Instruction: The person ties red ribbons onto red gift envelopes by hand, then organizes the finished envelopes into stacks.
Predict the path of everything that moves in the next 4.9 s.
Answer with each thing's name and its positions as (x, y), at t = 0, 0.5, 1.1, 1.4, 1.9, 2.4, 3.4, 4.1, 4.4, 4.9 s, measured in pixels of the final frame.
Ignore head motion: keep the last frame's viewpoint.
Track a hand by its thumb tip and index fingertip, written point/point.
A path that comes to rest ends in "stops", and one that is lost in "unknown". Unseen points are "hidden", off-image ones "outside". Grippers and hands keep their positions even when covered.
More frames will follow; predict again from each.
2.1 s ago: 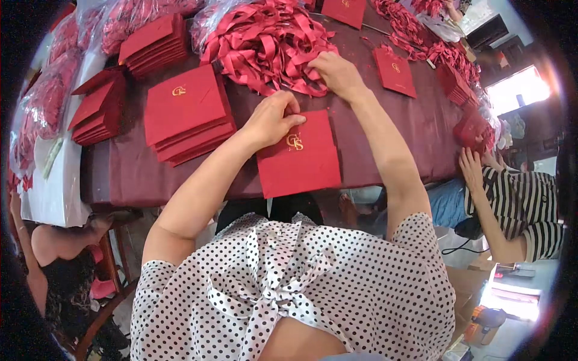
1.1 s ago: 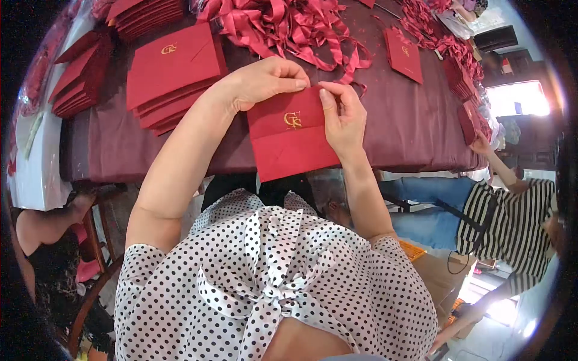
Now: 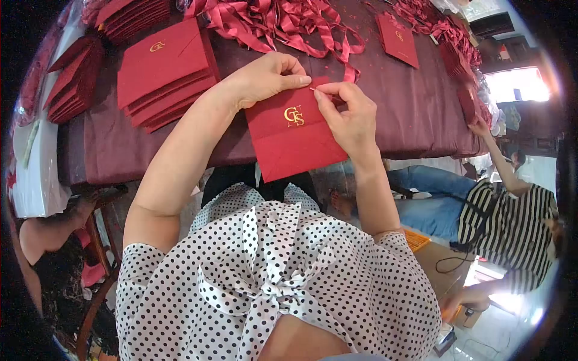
red gift envelope with gold logo: (295, 131) (293, 129) (298, 134) (315, 139) (317, 128) (323, 113) (318, 100) (316, 105) (312, 109) (313, 110)
red satin ribbon: (349, 72) (345, 69) (352, 64) (363, 67) (320, 60) (341, 66) (328, 71) (326, 62) (324, 73) (317, 57)
left hand: (310, 81)/(303, 85) (305, 79)/(296, 78) (306, 87)/(313, 85) (314, 102)/(320, 89) (288, 37)/(269, 4) (311, 90)/(302, 79) (305, 78)/(290, 63) (301, 58)/(305, 68) (303, 63)/(307, 71) (305, 59)/(302, 65)
right hand: (319, 94)/(324, 92) (313, 91)/(318, 92) (311, 93)/(320, 86) (328, 99)/(337, 91) (345, 102)/(359, 89) (370, 95)/(381, 85) (329, 86)/(331, 70) (339, 60)/(331, 57) (331, 69)/(329, 67) (316, 82)/(321, 79)

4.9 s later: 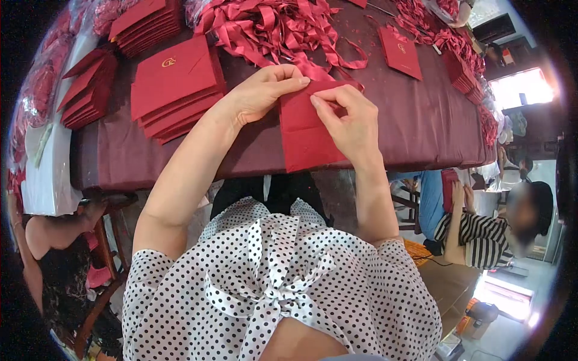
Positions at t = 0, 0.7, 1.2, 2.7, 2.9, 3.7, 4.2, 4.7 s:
red gift envelope with gold logo: (316, 126) (323, 124) (325, 132) (363, 165) (364, 178) (313, 126) (320, 124) (315, 118)
red satin ribbon: (318, 76) (322, 71) (322, 71) (352, 101) (373, 105) hidden hidden hidden
red satin ribbon: hidden hidden hidden (365, 69) (365, 69) (365, 69) (356, 64) (377, 104)
left hand: (307, 77)/(305, 83) (312, 85)/(305, 85) (314, 93)/(310, 90) (304, 69)/(317, 73) (325, 73)/(337, 78) (313, 91)/(302, 84) (311, 86)/(305, 86) (311, 82)/(311, 80)
right hand: (318, 99)/(323, 96) (322, 101)/(327, 101) (313, 99)/(325, 91) (366, 175)/(392, 142) (357, 189)/(396, 159) (385, 81)/(379, 82) (367, 30)/(366, 31) (327, 84)/(330, 81)

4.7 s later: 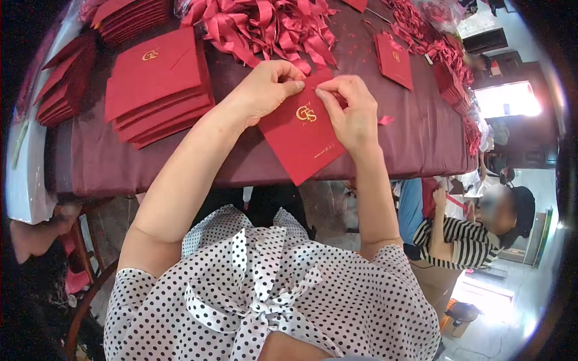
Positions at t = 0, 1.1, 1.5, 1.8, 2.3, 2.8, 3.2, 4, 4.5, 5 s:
red gift envelope with gold logo: (308, 126) (305, 166) (307, 162) (313, 147) (306, 118) (314, 124) (323, 138) (322, 137) (322, 138) (322, 144)
red satin ribbon: (383, 120) (407, 145) (404, 143) (326, 78) (357, 101) (381, 108) (328, 84) (325, 85) (324, 85) (328, 89)
left hand: (305, 86)/(306, 84) (310, 112)/(312, 106) (306, 102)/(302, 96) (317, 80)/(309, 61) (297, 91)/(276, 80) (299, 85)/(282, 82) (313, 82)/(308, 91) (318, 84)/(312, 96) (317, 84)/(314, 96) (320, 89)/(312, 100)
right hand: (325, 91)/(328, 87) (323, 117)/(326, 106) (328, 121)/(335, 106) (337, 107)/(346, 99) (375, 131)/(382, 122) (417, 132)/(413, 114) (323, 96)/(324, 82) (320, 105)/(319, 100) (324, 104)/(323, 102) (309, 112)/(321, 96)

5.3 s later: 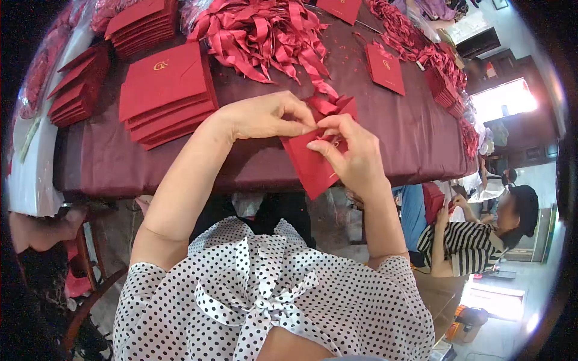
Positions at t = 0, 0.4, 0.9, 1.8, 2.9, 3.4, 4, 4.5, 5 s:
red gift envelope with gold logo: (319, 152) (331, 141) (349, 144) (339, 164) (386, 68) (395, 75) stops
red gift envelope with gold logo: (163, 78) (163, 78) (163, 78) (163, 78) (163, 78) (164, 84) (228, 90) (295, 126) (291, 126)
red satin ribbon: (325, 106) (340, 98) (331, 119) (337, 146) (361, 37) (373, 41) (373, 41) hidden hidden
red satin ribbon: hidden hidden hidden (346, 99) (337, 73) (323, 98) (330, 108) (371, 116) (365, 114)
left hand: (306, 136)/(305, 135) (306, 132)/(304, 126) (298, 97)/(290, 102) (320, 97)/(329, 90) (307, 87)/(303, 93) (172, 55)/(163, 54) (238, 50)/(225, 34) (298, 95)/(296, 90) (298, 83)/(295, 85)
right hand: (313, 143)/(325, 125) (329, 140)/(338, 132) (356, 155)/(357, 149) (361, 177)/(364, 170) (364, 64)/(362, 69) (355, 114)/(347, 104) (352, 104)/(352, 96) (324, 94)/(322, 91) (315, 95)/(316, 92)

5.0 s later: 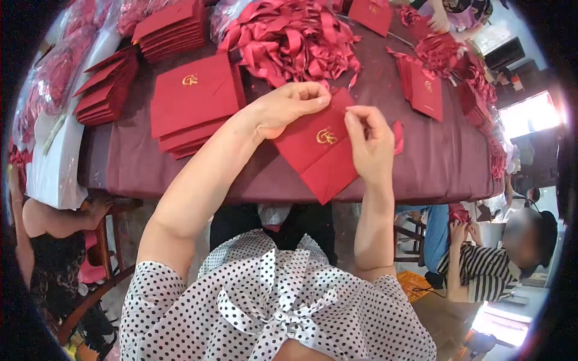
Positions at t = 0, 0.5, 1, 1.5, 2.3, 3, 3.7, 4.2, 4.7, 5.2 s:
red gift envelope with gold logo: (323, 147) (328, 148) (333, 153) (322, 171) (337, 132) (349, 139) (345, 149) (337, 145) (341, 150) (337, 166)
red satin ribbon: (398, 137) (402, 142) (407, 134) (402, 134) (388, 126) (381, 115) (401, 124) (348, 102) (347, 121) (347, 127)
left hand: (332, 103)/(329, 104) (331, 106)/(325, 107) (334, 113)/(329, 108) (324, 121)/(326, 115) (320, 103)/(310, 94) (335, 106)/(316, 100) (328, 91)/(331, 99) (328, 95)/(326, 99) (339, 108)/(332, 105) (312, 152)/(313, 148)
right hand: (349, 116)/(350, 112) (347, 118)/(349, 118) (340, 123)/(348, 107) (339, 139)/(347, 122) (396, 159)/(403, 138) (378, 134)/(383, 113) (432, 114)/(444, 111) (341, 119)/(345, 115) (341, 117)/(348, 105) (332, 157)/(336, 147)

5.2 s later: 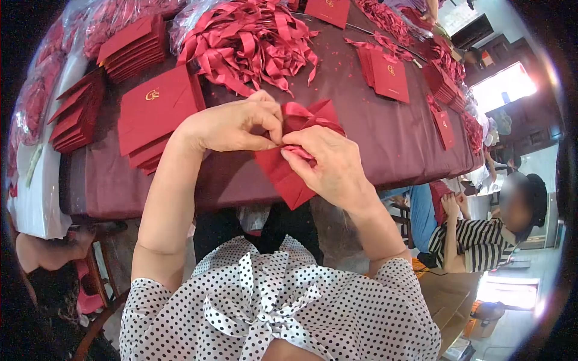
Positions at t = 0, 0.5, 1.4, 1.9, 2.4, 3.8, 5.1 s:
red gift envelope with gold logo: (298, 158) (316, 165) (285, 159) (285, 151) (285, 152) (290, 149) (286, 163)
red satin ribbon: (305, 119) (316, 134) hidden hidden hidden hidden hidden
red satin ribbon: hidden hidden hidden (325, 62) (369, 139) (363, 138) (372, 135)
left hand: (272, 148)/(273, 144) (304, 146)/(299, 152) (301, 130)/(302, 114) (284, 123)/(273, 109) (279, 117)/(273, 112) (290, 117)/(287, 108) (286, 118)/(283, 115)
right hand: (291, 150)/(294, 139) (310, 176)/(329, 156) (320, 123)/(312, 114) (349, 68)/(350, 67) (306, 114)/(306, 109) (302, 115)/(304, 113) (301, 129)/(304, 112)

